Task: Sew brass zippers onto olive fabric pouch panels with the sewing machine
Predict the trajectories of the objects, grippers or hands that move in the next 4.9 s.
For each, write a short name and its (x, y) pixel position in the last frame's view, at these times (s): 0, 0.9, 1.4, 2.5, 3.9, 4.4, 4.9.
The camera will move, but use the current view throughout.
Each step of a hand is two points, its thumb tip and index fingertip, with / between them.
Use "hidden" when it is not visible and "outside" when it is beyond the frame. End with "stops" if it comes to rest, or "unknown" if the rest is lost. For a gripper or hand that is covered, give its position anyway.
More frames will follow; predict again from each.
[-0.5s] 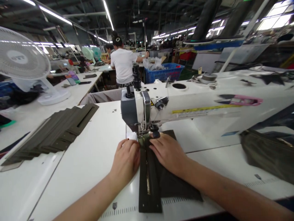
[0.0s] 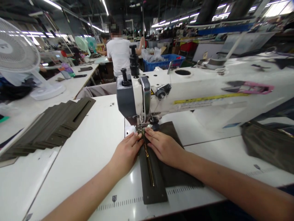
olive pouch panel with brass zipper and facing: (163, 166) (163, 164) (160, 160) (161, 151) (157, 136) (155, 138) (156, 138)
right hand: (150, 143)/(144, 135) (148, 141)/(143, 133) (145, 149)/(142, 142) (151, 187)/(143, 166) (148, 152)/(141, 148) (145, 129)/(148, 130) (145, 128)/(148, 130)

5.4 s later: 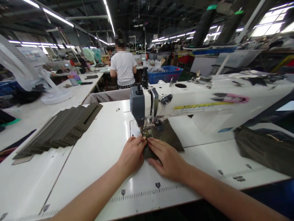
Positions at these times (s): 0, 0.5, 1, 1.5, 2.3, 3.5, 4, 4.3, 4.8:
olive pouch panel with brass zipper and facing: (161, 138) (162, 136) (159, 134) (160, 134) (157, 131) (159, 136) (161, 135) (161, 134) (162, 131)
left hand: (142, 149)/(149, 142) (140, 148)/(149, 141) (140, 147)/(148, 140) (144, 145)/(146, 146) (146, 145)/(147, 143) (145, 150)/(146, 153) (141, 146)/(144, 143) (146, 147)/(148, 145) (145, 142)/(149, 140)
right hand: (150, 158)/(146, 143) (152, 153)/(146, 141) (151, 146)/(146, 140) (153, 148)/(148, 144) (163, 136)/(163, 140) (168, 122)/(167, 121) (152, 150)/(146, 144) (156, 148)/(148, 144) (153, 142)/(147, 139)

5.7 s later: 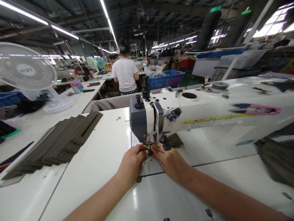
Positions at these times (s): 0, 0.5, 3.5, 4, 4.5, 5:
olive pouch panel with brass zipper and facing: (168, 142) (168, 141) hidden (182, 166) (181, 165) (178, 161)
left hand: (146, 154)/(149, 155) (146, 152)/(148, 154) (150, 167)/(151, 165) (147, 156)/(149, 155) (148, 154)/(149, 154) (147, 152)/(148, 153)

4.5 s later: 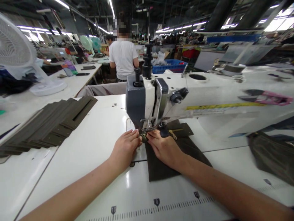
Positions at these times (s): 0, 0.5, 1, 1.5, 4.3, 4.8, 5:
left hand: (142, 142)/(143, 142) (141, 139)/(142, 140) (141, 139)/(142, 141) (134, 136)/(139, 134) (141, 191)/(135, 156) (138, 220)/(139, 165) (150, 218)/(142, 160)
right hand: (150, 140)/(145, 140) (149, 138)/(145, 138) (149, 137)/(144, 138) (150, 136)/(148, 131) (260, 197)/(240, 196) outside outside

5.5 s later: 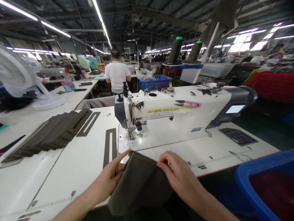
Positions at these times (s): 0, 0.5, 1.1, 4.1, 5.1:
olive pouch panel with brass zipper: (140, 184) (153, 180) (152, 159) hidden hidden
left hand: (134, 172)/(130, 151) (145, 162)/(144, 164) (130, 159)/(135, 153) unknown
right hand: (160, 161)/(160, 166) (165, 172)/(166, 166) (149, 200)/(148, 183) unknown

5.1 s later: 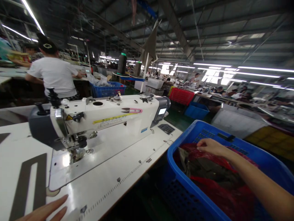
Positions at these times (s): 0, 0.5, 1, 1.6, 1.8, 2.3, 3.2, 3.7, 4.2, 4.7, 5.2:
olive pouch panel with brass zipper: hidden (196, 169) (120, 169) (82, 207) (84, 211) (81, 219) (109, 181) (107, 179) (108, 176) (101, 181) (105, 181)
olive slotted facing strip: (30, 185) (30, 185) (30, 185) (30, 185) (30, 185) (30, 185) (30, 185) (30, 185) (30, 185) (46, 219) (55, 218)
right hand: (199, 149)/(198, 151) (199, 160)/(198, 160) (103, 208)/(87, 215) (102, 191)/(96, 189) (103, 196)/(99, 195) (106, 187)/(109, 191) (108, 150)/(113, 150) (103, 154)/(101, 147) (92, 180)/(87, 166) (84, 183)/(75, 173) (86, 185)/(77, 175)

